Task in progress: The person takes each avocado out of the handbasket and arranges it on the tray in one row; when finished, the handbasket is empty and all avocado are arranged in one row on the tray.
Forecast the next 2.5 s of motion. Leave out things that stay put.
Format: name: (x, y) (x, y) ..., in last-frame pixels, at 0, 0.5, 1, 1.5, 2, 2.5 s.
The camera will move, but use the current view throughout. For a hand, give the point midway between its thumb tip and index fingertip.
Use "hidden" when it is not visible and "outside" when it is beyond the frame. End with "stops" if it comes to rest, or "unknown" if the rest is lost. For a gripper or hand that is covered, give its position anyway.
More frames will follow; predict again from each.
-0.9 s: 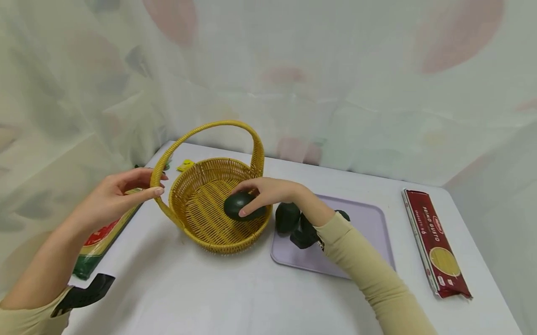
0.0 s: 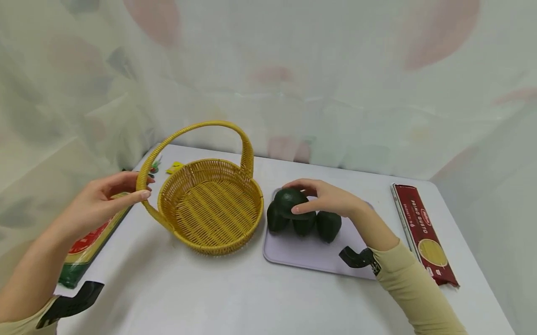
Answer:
dark green avocado: (290, 203) (322, 209) (353, 217) (360, 225) (354, 230) (353, 231)
right hand: (282, 201) (316, 204) (352, 208) (363, 218) (354, 223) (354, 223)

